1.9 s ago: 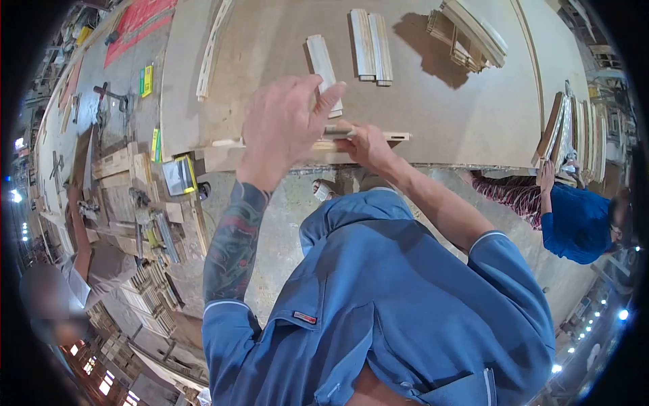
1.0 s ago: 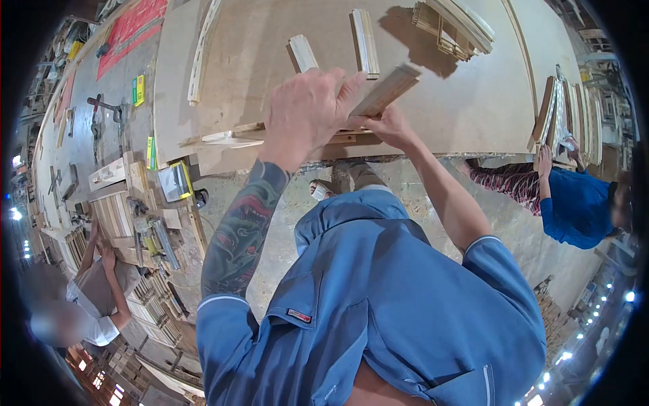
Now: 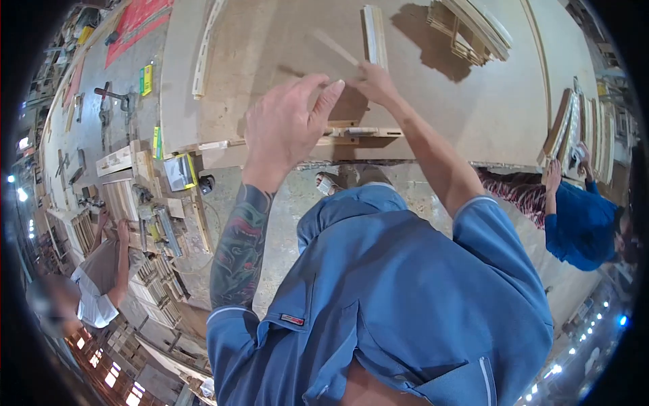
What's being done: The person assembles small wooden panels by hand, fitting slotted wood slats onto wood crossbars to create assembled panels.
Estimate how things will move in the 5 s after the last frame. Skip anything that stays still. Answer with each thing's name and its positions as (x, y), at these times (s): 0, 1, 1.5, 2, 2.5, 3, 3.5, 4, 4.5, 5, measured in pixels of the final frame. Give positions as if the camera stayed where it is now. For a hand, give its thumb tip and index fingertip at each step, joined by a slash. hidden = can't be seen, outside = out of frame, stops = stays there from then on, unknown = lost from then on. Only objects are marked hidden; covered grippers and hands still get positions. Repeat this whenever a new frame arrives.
short wooden slat: hidden (318, 136) (318, 136) (318, 136) (318, 136) (260, 173) (218, 130) (213, 79) hidden hidden
short wooden slat: (350, 132) (350, 132) (350, 132) (350, 132) (350, 132) (290, 168) (240, 125) (235, 79) hidden hidden
short wooden slat: (338, 49) (400, 133) (400, 133) (400, 133) (400, 133) (320, 160) (256, 117) (250, 71) hidden hidden
short wooden slat: (374, 38) (374, 38) (403, 49) (434, 116) (422, 127) (347, 152) (249, 107) (248, 44) hidden hidden
slotted wooden crossbar: (327, 136) (327, 136) (327, 136) (327, 136) (323, 146) (242, 128) (176, 91) (194, 44) outside outside
slotted wooden crossbar: (205, 43) (205, 43) (205, 43) (205, 43) (205, 43) (205, 43) (225, 35) (224, 57) outside outside
left hand: (340, 87)/(323, 84) (332, 89)/(314, 84) (310, 81)/(291, 75) (314, 80)/(295, 76) (311, 84)/(292, 75) (198, 218)/(227, 187) (205, 173)/(221, 168) (202, 107)/(217, 106) (235, 34)/(239, 35) (394, 86)/(385, 77)
right hand: (349, 81)/(355, 71) (391, 118)/(389, 101) (401, 72)/(401, 70) (404, 134)/(403, 124) (399, 136)/(400, 132) (356, 110)/(346, 100) (213, 23)/(208, 23) (204, 56)/(190, 49) (381, 99)/(381, 88) (545, 143)/(559, 152)

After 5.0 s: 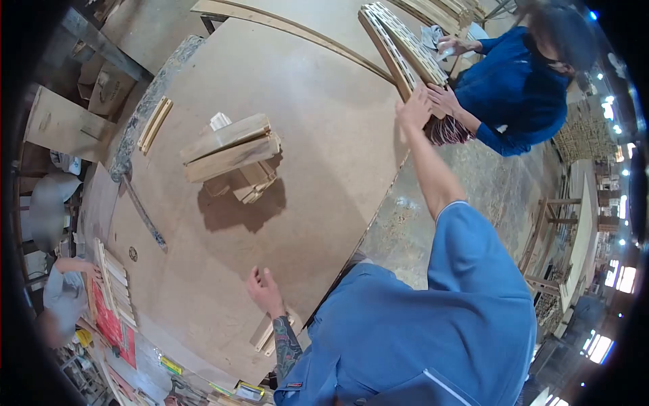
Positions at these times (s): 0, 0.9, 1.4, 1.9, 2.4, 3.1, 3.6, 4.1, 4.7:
slotted wooden crossbar: hidden (268, 300) (163, 344) (276, 329) stops
slotted wooden crossbar: hidden (272, 291) (153, 313) stops
short wooden slat: hidden hidden hidden hidden hidden (225, 256) (208, 302) (208, 311) (204, 325)
short wooden slat: hidden hidden hidden hidden hidden (227, 252) (219, 276) (216, 284) (229, 263)
left hand: (262, 273)/(252, 272) (276, 354)/(255, 343) (199, 369)/(194, 372) (264, 362)/(255, 356) (230, 259)/(224, 250) (243, 267)/(248, 257) (229, 308)/(217, 312) (221, 318)/(210, 319) (214, 331)/(208, 332)
right hand: (399, 103)/(418, 88) (335, 276)/(332, 262) (278, 351)/(266, 339) (301, 312)/(289, 303) (239, 131)/(245, 105) (252, 265)/(260, 253) (237, 292)/(238, 275) (232, 297)/(238, 281) (239, 272)/(245, 256)

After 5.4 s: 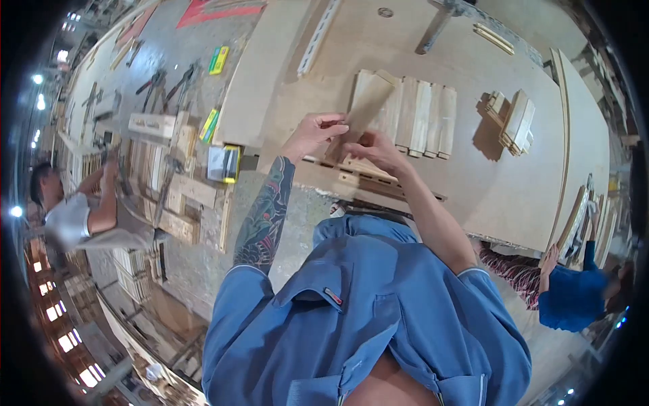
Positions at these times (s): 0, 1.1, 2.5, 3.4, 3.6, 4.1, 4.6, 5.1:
short wooden slat: (374, 104) (374, 104) (374, 104) (368, 91) (382, 139) (346, 171) hidden hidden
short wooden slat: (391, 112) (391, 112) (391, 112) (391, 112) (391, 112) (391, 112) (354, 105) (413, 126)
left hand: (342, 126)/(342, 119) (313, 121)/(315, 130) (351, 122)/(337, 101) (361, 153)/(321, 116) (359, 144)/(323, 115) (342, 129)/(336, 116) (384, 144)/(365, 131) (385, 141)/(362, 130)
right hand: (346, 148)/(344, 137) (310, 175)/(304, 160) (326, 172)/(326, 166) (359, 126)/(364, 120) (356, 155)/(357, 145) (352, 179)/(351, 165) (365, 138)/(374, 117) (398, 150)/(391, 144)

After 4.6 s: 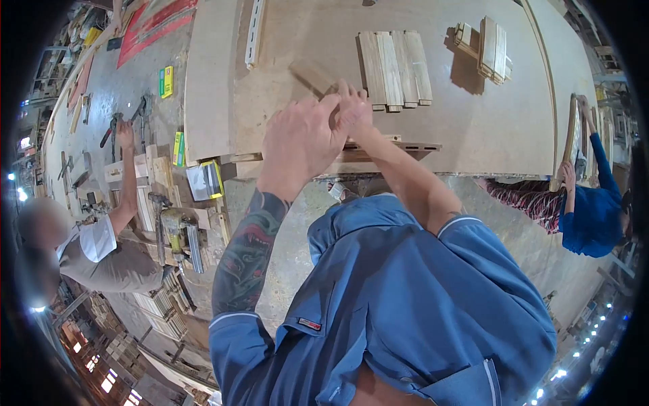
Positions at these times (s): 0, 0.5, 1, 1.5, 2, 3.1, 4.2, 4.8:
short wooden slat: (314, 78) (383, 85) (368, 129) hidden hidden hidden hidden hidden
short wooden slat: (372, 69) (372, 69) (372, 69) (372, 69) (353, 60) (376, 141) hidden hidden
short wooden slat: (389, 70) (389, 70) (389, 70) (389, 70) (389, 70) (389, 70) (408, 145) hidden
short wooden slat: (405, 69) (405, 69) (405, 69) (405, 69) (405, 69) (405, 69) (405, 69) (345, 69)
left hand: (356, 112)/(331, 103) (356, 109)/(328, 103) (345, 103)/(333, 99) (357, 101)/(338, 84) (405, 106)/(377, 91) (399, 99)/(379, 88) (401, 104)/(376, 93) (457, 130)/(435, 120)
right hand: (337, 108)/(340, 84) (374, 111)/(365, 107) (352, 150)/(350, 144) (372, 134)/(362, 122) (358, 92)/(365, 69) (393, 140)/(390, 130) (402, 153)/(399, 147) (359, 107)/(359, 90)

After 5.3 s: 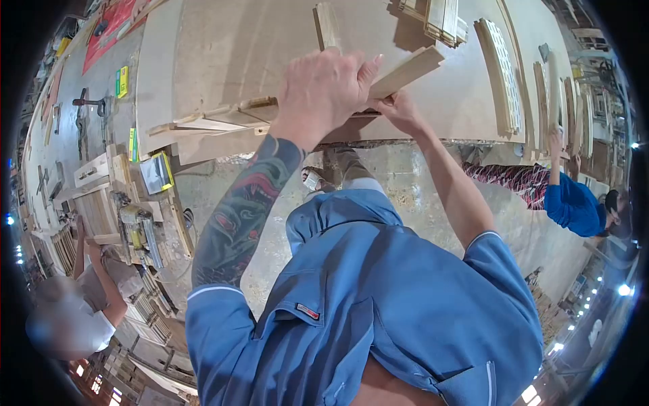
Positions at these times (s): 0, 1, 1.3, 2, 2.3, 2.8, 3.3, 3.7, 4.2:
slotted wooden crossbar: (266, 120) (266, 120) (266, 120) (292, 127) (281, 92) (200, 3) outside outside hidden
short wooden slat: (172, 128) (172, 128) (172, 128) (196, 165) (206, 178) (169, 59) hidden hidden hidden
short wooden slat: (201, 123) (201, 123) (201, 123) (211, 132) (218, 174) (179, 49) hidden hidden hidden
short wooden slat: (228, 116) (228, 116) (228, 116) (235, 123) (238, 169) (194, 39) hidden hidden hidden
short wooden slat: (260, 110) (260, 110) (260, 110) (268, 116) (260, 162) (209, 30) hidden hidden hidden
short wooden slat: hidden hidden hidden (307, 113) (298, 159) (213, 12) hidden hidden hidden
short wooden slat: hidden hidden hidden (317, 97) (306, 146) (248, 21) hidden hidden hidden
short wooden slat: (406, 73) (373, 101) (373, 101) (361, 102) (345, 139) (255, 6) hidden hidden hidden
short wooden slat: (328, 27) (315, 41) (428, 90) (394, 104) (377, 134) outside hidden hidden hidden
slotted wooden crossbar: hidden hidden hidden hidden hidden hidden hidden (493, 78) (465, 59)
slotted wooden crossbar: hidden hidden hidden hidden hidden hidden hidden (492, 79) (466, 66)
left hand: (376, 64)/(358, 64) (373, 64)/(356, 65) (373, 63)/(358, 67) (168, 108)/(165, 74) (228, 207)/(262, 172) (194, 58)/(210, 65) (244, 62)/(242, 62) (410, 95)/(405, 92) (474, 98)/(461, 80)
right hand: (367, 98)/(365, 95) (337, 60)/(349, 56) (389, 104)/(386, 100) (374, 119)/(371, 111) (363, 79)/(354, 61) (367, 104)/(370, 85) (395, 96)/(403, 80) (503, 132)/(519, 142) (455, 127)/(462, 127)

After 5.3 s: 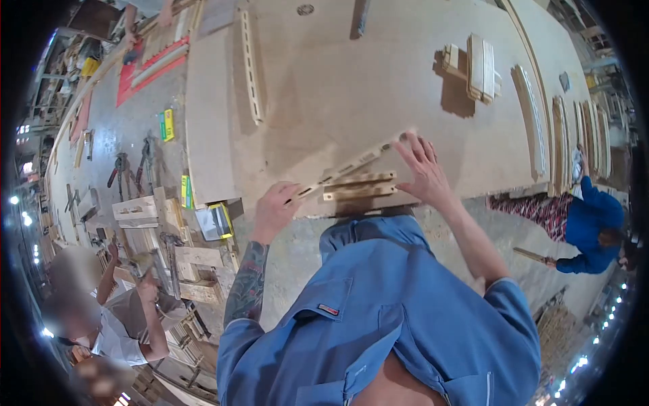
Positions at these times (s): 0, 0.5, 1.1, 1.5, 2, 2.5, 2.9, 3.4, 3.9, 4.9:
slotted wooden crossbar: (345, 170) (359, 194) stops
short wooden slat: hidden hidden (473, 63) (348, 108) (323, 97) (309, 102) (293, 108) (318, 142) (289, 184) hidden
short wooden slat: hidden hidden hidden hidden hidden (320, 103) (320, 103) (320, 103) (305, 108) (282, 116)
short wooden slat: hidden hidden (485, 70) (380, 105) (386, 93) (396, 95) (407, 97) (407, 108) stops
left hand: (299, 199)/(294, 185) (325, 202)/(327, 182) (473, 81)/(460, 74) (354, 137)/(339, 130) (340, 115)/(321, 106) (321, 115)/(297, 112) (298, 124)/(281, 116) (295, 152)/(295, 142) (267, 173)/(272, 150) (302, 180)/(285, 169)
right hand: (404, 178)/(401, 142) (413, 189)/(415, 180) (481, 87)/(481, 92) (394, 129)/(399, 133) (375, 111)/(387, 113) (391, 113)/(405, 116) (401, 110)/(415, 106) (307, 168)/(303, 158) (289, 200)/(288, 189) (296, 149)/(301, 124)

